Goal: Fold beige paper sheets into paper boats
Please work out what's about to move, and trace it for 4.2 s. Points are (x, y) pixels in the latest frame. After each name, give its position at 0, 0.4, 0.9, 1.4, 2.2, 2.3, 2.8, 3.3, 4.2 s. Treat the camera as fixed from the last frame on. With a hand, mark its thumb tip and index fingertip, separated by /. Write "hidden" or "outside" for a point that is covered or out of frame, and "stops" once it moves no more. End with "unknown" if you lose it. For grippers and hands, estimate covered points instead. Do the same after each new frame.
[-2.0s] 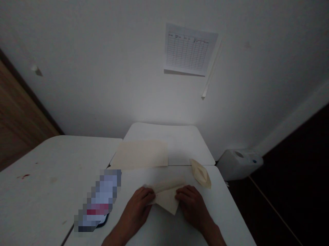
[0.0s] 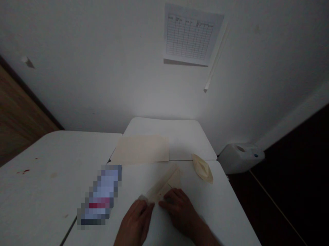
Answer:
left hand: (151, 211)/(155, 208) (149, 216)/(157, 203) (148, 217)/(153, 206) (148, 216)/(152, 206) (149, 212)/(157, 199) (147, 215)/(155, 201) (147, 216)/(153, 202) (145, 214)/(152, 202) (163, 205)/(166, 199)
right hand: (164, 208)/(159, 205) (164, 208)/(158, 206) (163, 209)/(157, 205) (167, 210)/(159, 203) (168, 211)/(160, 204) (168, 211)/(160, 204) (162, 212)/(154, 202) (179, 205)/(169, 200) (183, 192)/(179, 183)

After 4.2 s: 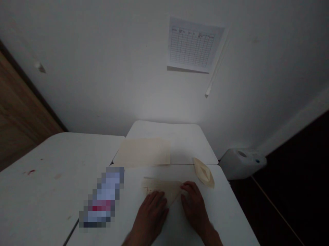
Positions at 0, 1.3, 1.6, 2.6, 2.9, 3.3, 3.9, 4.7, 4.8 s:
triangular folded beige paper: (165, 190) (164, 185) (162, 184) (159, 185) (159, 185) (159, 185) (159, 185) (161, 187) (161, 187)
left hand: (164, 208)/(168, 203) (171, 197)/(172, 203) (173, 194)/(173, 199) (171, 194)/(173, 199) (171, 195)/(172, 200) (171, 194)/(172, 198) (170, 195)/(173, 198) (170, 197)/(174, 196) (166, 198)/(174, 194)
right hand: (185, 196)/(180, 187) (186, 188)/(184, 180) (188, 198)/(184, 196) (184, 202)/(176, 194) (183, 203)/(175, 193) (183, 203)/(173, 193) (182, 204)/(172, 195) (180, 190)/(180, 180) (179, 188)/(177, 181)

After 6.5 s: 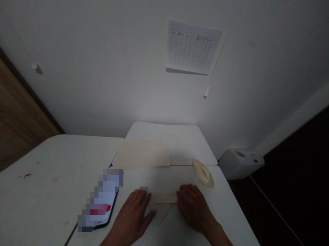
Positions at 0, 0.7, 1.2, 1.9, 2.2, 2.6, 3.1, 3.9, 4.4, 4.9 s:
triangular folded beige paper: (163, 203) (164, 203) (161, 204) (161, 204) (161, 205) (161, 204) (161, 204) (161, 204) (160, 205) (164, 185)
left hand: (152, 211)/(153, 196) (158, 212)/(166, 199) (156, 214)/(162, 199) (148, 218)/(147, 198) (147, 207)/(147, 199) (144, 198)/(147, 195) (142, 199)/(148, 192) (144, 196)/(147, 194) (146, 195)/(148, 198) (144, 190)/(148, 190)
right hand: (181, 201)/(177, 195) (170, 204)/(162, 197) (170, 209)/(159, 198) (182, 209)/(176, 195) (182, 206)/(177, 196) (180, 196)/(177, 199) (180, 193)/(175, 192) (181, 196)/(175, 193) (180, 197)/(177, 193) (182, 185)/(181, 189)

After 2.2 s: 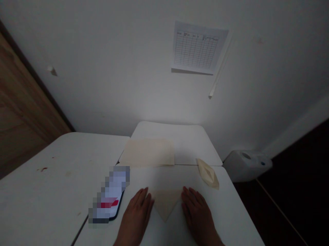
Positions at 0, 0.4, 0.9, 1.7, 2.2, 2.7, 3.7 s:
triangular folded beige paper: (166, 202) (166, 202) (165, 202) (165, 202) (165, 202) (168, 182) (163, 190)
left hand: (152, 204)/(152, 196) (149, 195)/(152, 192) (147, 196)/(153, 189) (149, 193)/(152, 191) (151, 192)/(153, 195) (150, 187)/(154, 187) (150, 210)/(156, 200)
right hand: (186, 205)/(181, 195) (184, 195)/(182, 198) (184, 192)/(179, 190) (185, 195)/(179, 191) (184, 195)/(182, 192) (187, 183)/(185, 187) (168, 207)/(163, 195)

